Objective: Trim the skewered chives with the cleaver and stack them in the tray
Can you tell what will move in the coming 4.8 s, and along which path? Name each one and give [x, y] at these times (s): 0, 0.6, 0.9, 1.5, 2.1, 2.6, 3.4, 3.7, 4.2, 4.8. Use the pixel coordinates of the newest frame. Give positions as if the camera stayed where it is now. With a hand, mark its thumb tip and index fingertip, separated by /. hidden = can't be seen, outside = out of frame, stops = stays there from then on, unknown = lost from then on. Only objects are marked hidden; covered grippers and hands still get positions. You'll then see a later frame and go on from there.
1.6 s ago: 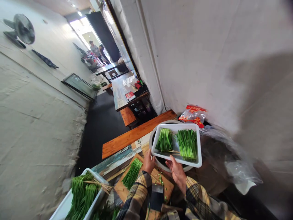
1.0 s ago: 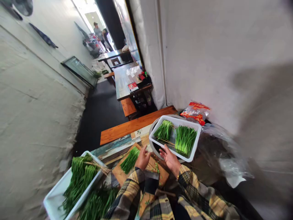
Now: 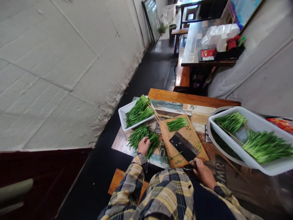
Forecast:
cleaver with dark blade: [184, 147] [184, 150] [181, 152] [182, 151] [184, 150] [189, 149] [203, 152] [199, 147] [196, 146] [195, 146]
skewer of green chives: hidden hidden [139, 104] [142, 103] [136, 104] [121, 104] [184, 141] [177, 141] stops
left hand: [148, 140]/[148, 137] [138, 115]/[139, 114] [137, 102]/[137, 99] [139, 98]/[139, 97] [135, 98]/[136, 98] [118, 91]/[121, 90] [184, 138]/[184, 130] [186, 146]/[187, 135] [188, 149]/[188, 136] [188, 149]/[187, 136]
right hand: [196, 168]/[193, 161] [186, 170]/[188, 166] [183, 169]/[185, 167] [184, 166]/[186, 164] [187, 166]/[187, 164] [195, 167]/[195, 163] [214, 173]/[212, 168] [209, 166]/[207, 162] [206, 163]/[205, 160] [204, 163]/[202, 159]

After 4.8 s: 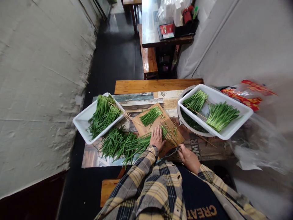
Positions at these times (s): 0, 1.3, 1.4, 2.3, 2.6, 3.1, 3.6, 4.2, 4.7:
cleaver with dark blade: [171, 136] [180, 134] [182, 134] [184, 133] [172, 136] [161, 141] [156, 142] [156, 143] [155, 145]
skewer of green chives: [153, 138] [153, 137] [154, 136] [162, 128] [156, 134] [156, 133] [157, 132] [159, 131] [160, 129]
left hand: [166, 141]/[162, 128] [161, 138]/[161, 127] [161, 137]/[161, 126] [163, 134]/[157, 123] [151, 144]/[142, 134] [154, 144]/[147, 131] [151, 145]/[147, 133] [151, 144]/[147, 133] [151, 142]/[148, 132]
right hand: [180, 151]/[178, 148] [187, 152]/[186, 149] [189, 153]/[188, 149] [192, 152]/[191, 147] [183, 155]/[181, 150] [170, 158]/[170, 153] [165, 158]/[165, 154] stops

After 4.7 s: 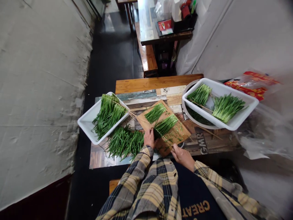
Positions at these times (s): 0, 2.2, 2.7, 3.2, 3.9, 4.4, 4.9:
cleaver with dark blade: [163, 141] [170, 147] [166, 145] [187, 150] [198, 145] [200, 144] [205, 142]
skewer of green chives: [166, 125] [166, 125] [166, 125] [167, 124] [170, 120] [170, 125] [167, 116]
left hand: [157, 139]/[153, 129] [157, 139]/[157, 138] unknown
right hand: [173, 151]/[173, 150] [182, 156]/[180, 154] [179, 154]/[177, 150] [197, 158]/[193, 152] [208, 154]/[204, 149] [208, 152]/[204, 148] [210, 151]/[206, 147]

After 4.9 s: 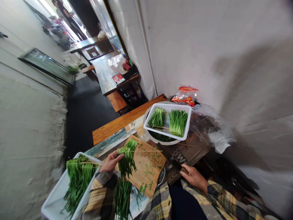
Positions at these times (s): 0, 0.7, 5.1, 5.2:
cleaver with dark blade: [176, 164] [161, 158] hidden [161, 157]
skewer of green chives: [127, 160] [149, 126] [160, 117] [160, 117]
left hand: [126, 155]/[126, 153] [149, 117]/[149, 117] [162, 112]/[159, 106] [160, 111]/[157, 105]
right hand: [181, 172]/[179, 169] [175, 174]/[174, 173] unknown

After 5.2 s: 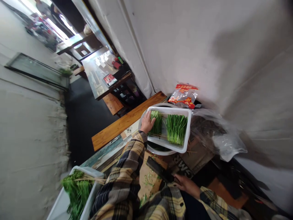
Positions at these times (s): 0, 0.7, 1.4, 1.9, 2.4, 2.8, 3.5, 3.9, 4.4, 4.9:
cleaver with dark blade: [160, 170] [154, 177] [150, 192] [151, 191] [148, 190] [145, 192] [160, 176] [160, 169] [151, 164] [147, 164]
skewer of green chives: hidden hidden hidden hidden [76, 202] outside [118, 186] [141, 171] [137, 178] [138, 178]
left hand: [155, 118]/[152, 111] [117, 200]/[121, 193] outside [78, 213]/[80, 207] [84, 193]/[84, 190] outside/[58, 217] unknown
right hand: [175, 185]/[173, 181] [167, 192]/[168, 190] [160, 216]/[166, 206] [158, 214]/[165, 201] [155, 214]/[162, 201] [152, 215]/[158, 204] [171, 197]/[172, 190] [171, 188]/[171, 182] [162, 179]/[163, 174] [158, 178]/[159, 174]

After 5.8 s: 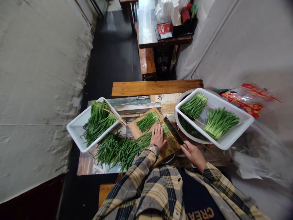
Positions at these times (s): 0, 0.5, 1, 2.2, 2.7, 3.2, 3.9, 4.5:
cleaver with dark blade: [174, 131] [173, 131] [174, 133] [174, 131] [179, 143] [177, 146] [182, 145] [180, 145]
skewer of green chives: [153, 137] [153, 137] [153, 136] [151, 138] [151, 141] [150, 142] [155, 138] [155, 137]
left hand: [167, 141]/[163, 127] [167, 141]/[163, 128] [167, 141]/[163, 128] [165, 141]/[162, 128] [146, 149]/[139, 139] [139, 148]/[133, 140] [149, 149]/[146, 137] [143, 147]/[146, 139]
right hand: [182, 147]/[182, 145] [182, 147]/[182, 145] [181, 148]/[181, 147] [181, 148]/[181, 146] [183, 164]/[184, 160] [180, 168]/[182, 163] [184, 169]/[187, 162] [182, 168]/[185, 161]

